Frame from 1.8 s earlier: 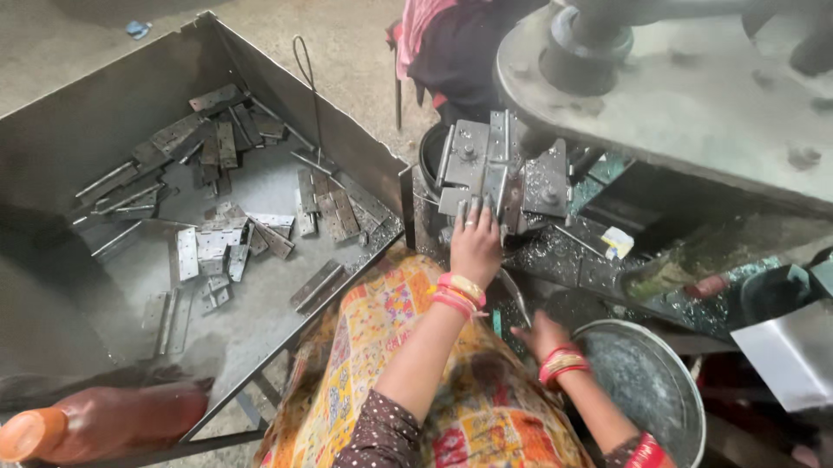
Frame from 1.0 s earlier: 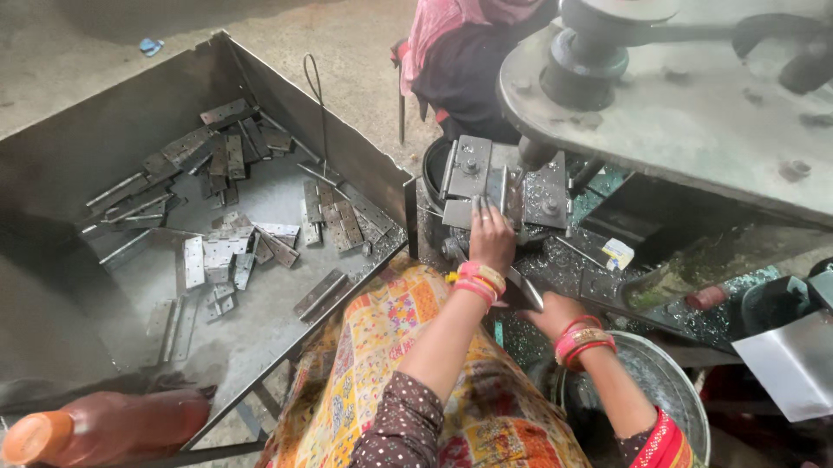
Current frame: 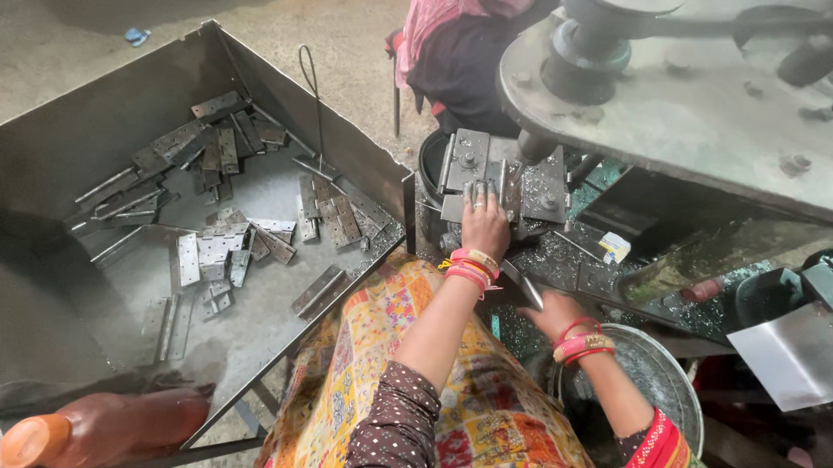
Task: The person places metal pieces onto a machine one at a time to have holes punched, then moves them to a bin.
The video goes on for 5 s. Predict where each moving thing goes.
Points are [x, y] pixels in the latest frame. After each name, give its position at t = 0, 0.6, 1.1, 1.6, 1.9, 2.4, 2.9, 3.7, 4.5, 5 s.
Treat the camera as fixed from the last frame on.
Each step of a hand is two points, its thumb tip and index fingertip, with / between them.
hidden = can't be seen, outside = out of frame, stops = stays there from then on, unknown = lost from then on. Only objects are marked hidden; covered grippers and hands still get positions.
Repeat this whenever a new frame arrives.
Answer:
metal machine lever: [525, 286] [526, 290] [525, 289] [520, 288] [517, 295] [536, 291] [530, 289] [517, 301] [520, 295] [520, 292]
steel hinge: [504, 186] [507, 176] [509, 169] [503, 165] [508, 160] [516, 231] [485, 208] [509, 202] [504, 190] [505, 173]
left hand: [499, 214]/[493, 198] [505, 208]/[501, 197] [503, 197]/[502, 188] [498, 190]/[495, 183] [501, 191]/[499, 187] [506, 263]/[505, 240] [516, 211]/[518, 203] [514, 224]/[499, 204] [511, 219]/[495, 194] [500, 210]/[496, 192]
right hand: [520, 312]/[542, 310] [522, 320]/[543, 316] [520, 321]/[544, 320] [519, 322]/[536, 315] [519, 331]/[534, 322] [554, 281]/[566, 277] [550, 283]/[566, 279] [516, 327]/[539, 317] stops

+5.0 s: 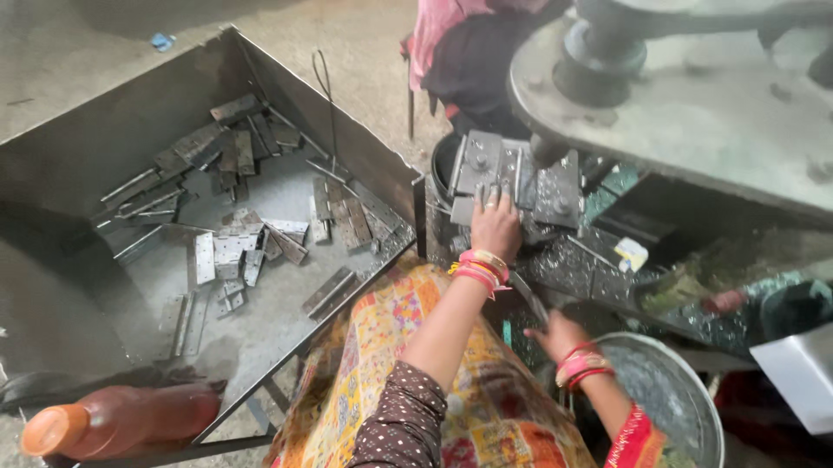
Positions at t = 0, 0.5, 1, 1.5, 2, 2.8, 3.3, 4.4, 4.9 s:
metal machine lever: [530, 298] [535, 311] [568, 300] [567, 297] [544, 305] stops
steel hinge: [517, 178] [524, 169] [524, 169] [524, 169] [524, 169] [524, 169] [524, 169] [534, 155] hidden
steel hinge: [203, 257] [203, 257] [203, 257] [212, 261] [351, 248] [504, 225] [528, 227] [527, 210] [528, 194]
left hand: [511, 214]/[508, 197] [503, 221]/[504, 214] [281, 260]/[254, 244] [262, 263]/[257, 258] [328, 255]/[316, 237] [480, 251]/[498, 227] [522, 258]/[519, 226] [523, 246]/[514, 226] [524, 234]/[516, 216]
right hand: [526, 332]/[551, 322] [530, 340]/[551, 340] [564, 326]/[586, 332] [562, 324]/[581, 328] [537, 329]/[557, 332] [539, 334]/[561, 335] [537, 332]/[558, 330] stops

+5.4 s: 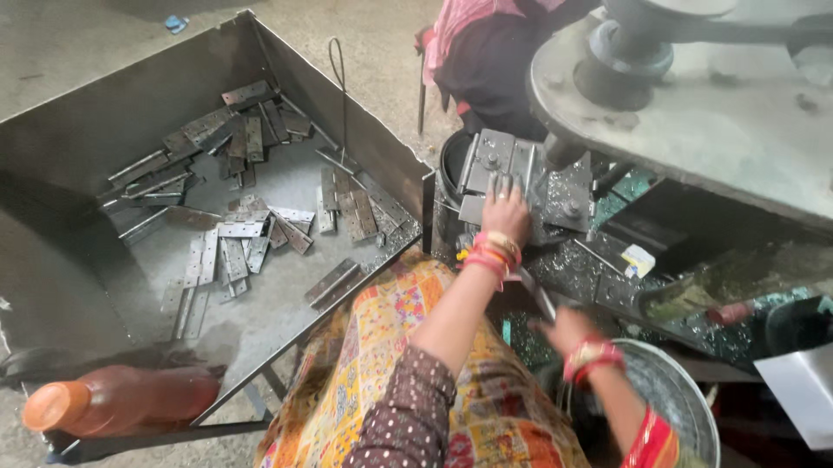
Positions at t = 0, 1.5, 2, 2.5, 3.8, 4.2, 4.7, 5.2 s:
metal machine lever: [539, 295] [545, 293] [544, 293] [536, 294] [532, 305] [565, 303] [573, 295] [563, 297]
steel hinge: [530, 172] [517, 205] [527, 201] [526, 207] [531, 162] [539, 156] stops
steel hinge: [233, 259] [233, 259] [233, 259] [233, 259] [233, 259] [232, 256] [230, 253] [275, 289]
left hand: [521, 211]/[517, 196] [519, 221]/[511, 200] [524, 234]/[518, 213] [522, 245]/[513, 226] [527, 192]/[522, 182] [464, 219]/[460, 200] [260, 257]/[250, 249] [286, 296]/[267, 295]
right hand: [532, 319]/[556, 317] [568, 281]/[578, 279] [560, 286]/[569, 287] [531, 321]/[553, 313] [530, 338]/[550, 339] [555, 326]/[577, 335] [567, 321]/[589, 328] [551, 317]/[573, 323]

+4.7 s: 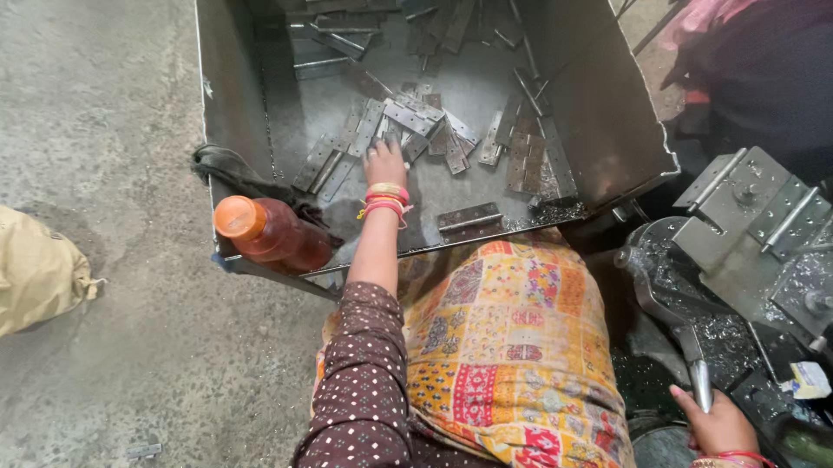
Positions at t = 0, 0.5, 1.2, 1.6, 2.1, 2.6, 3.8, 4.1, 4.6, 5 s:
metal machine lever: [695, 368] [687, 365] [676, 350] [674, 352] [672, 351] [669, 353] [676, 345] [655, 348] [650, 352] [709, 372]
steel hinge: [790, 220] [790, 220] [790, 220] [790, 220] [811, 197] [810, 203] hidden hidden hidden hidden
steel hinge: [388, 140] [421, 201] outside outside [820, 277] [815, 283] [807, 239] [812, 228] [801, 212] [783, 300]
left hand: [395, 155]/[391, 141] [407, 208]/[388, 196] [722, 310]/[714, 267] [723, 303]/[726, 284] [726, 284]/[733, 259] [718, 293]/[723, 275] [734, 271]/[726, 258] [728, 270]/[727, 256] [731, 246]/[728, 239] [712, 325]/[722, 304]
right hand: [673, 389]/[690, 408] [662, 377]/[677, 394] [654, 372]/[676, 384] [650, 376]/[676, 389] [650, 374]/[674, 385] [644, 379]/[670, 387] [653, 370]/[676, 381] [627, 382]/[647, 390] [624, 384]/[639, 392] [750, 374]/[762, 376]

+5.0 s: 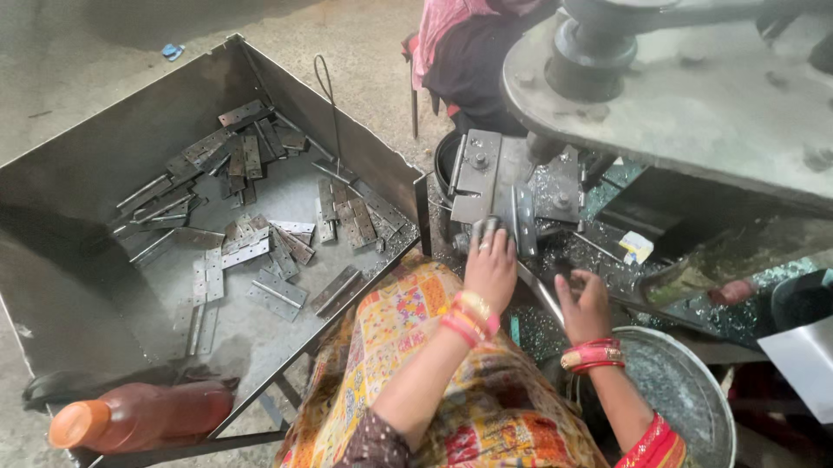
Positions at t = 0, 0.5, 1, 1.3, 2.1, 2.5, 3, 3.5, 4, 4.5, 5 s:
metal machine lever: [543, 292] [541, 297] [544, 298] [526, 298] [528, 298] [521, 305] [531, 305] [558, 300] [567, 296] [553, 298] [538, 299]
steel hinge: [517, 221] [516, 201] [510, 211] [512, 205] [510, 180] [508, 178] [517, 159] [519, 167] stops
steel hinge: [276, 295] [276, 295] [276, 295] [276, 295] [276, 295] [276, 295] [276, 295] [276, 295] [292, 299] [291, 307] [453, 216]
left hand: [512, 261]/[511, 242] [525, 219]/[526, 211] [521, 242]/[501, 215] [514, 235]/[505, 214] [510, 228]/[503, 211] [508, 216]/[503, 202] [511, 203]/[509, 202] [358, 263]/[352, 257] [289, 291]/[266, 257] [286, 309]/[296, 298] [442, 216]/[443, 199]
right hand: [558, 278]/[576, 273] [564, 285]/[580, 280] [561, 285]/[575, 281] [534, 312]/[554, 311] [524, 330]/[547, 331] [522, 338]/[544, 336] [531, 339]/[551, 341] [551, 325]/[580, 330] [559, 320]/[587, 327] [543, 320]/[562, 315] [533, 326]/[559, 326]

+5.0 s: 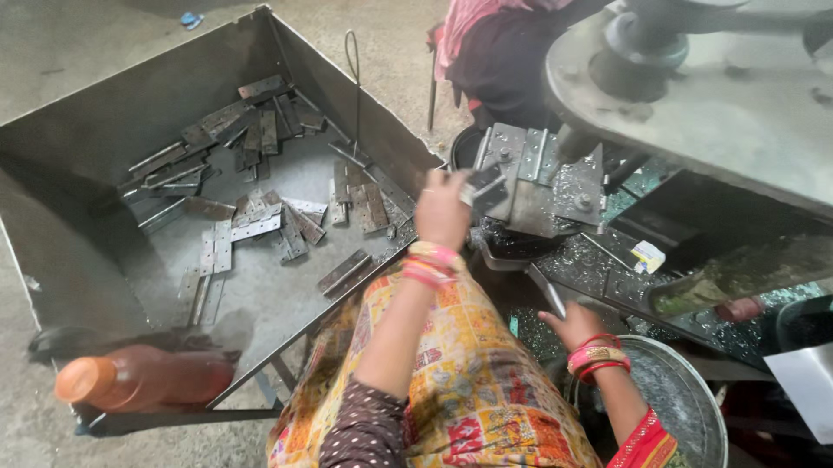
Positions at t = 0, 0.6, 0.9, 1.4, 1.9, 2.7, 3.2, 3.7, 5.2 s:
metal machine lever: [547, 290] [551, 291] [549, 297] [549, 287] [550, 288] [546, 288] [541, 301] [536, 306] [557, 293]
steel hinge: [483, 191] [540, 208] [539, 205] [537, 192] [542, 181] [544, 153] [547, 166] [543, 155] [547, 208]
left hand: [466, 195]/[468, 178] [544, 240]/[529, 228] [532, 236]/[530, 220] [532, 222]/[526, 206] [534, 220]/[528, 207] [536, 200]/[531, 194] [534, 212]/[533, 212] [529, 186]/[528, 181] [550, 241]/[534, 211]
right hand: [540, 315]/[565, 317] [541, 315]/[569, 317] [541, 320]/[568, 321] [544, 315]/[566, 313] [544, 319]/[564, 316] [539, 321]/[562, 320] [536, 333]/[556, 335] [535, 331]/[552, 333] [570, 287]/[585, 285]

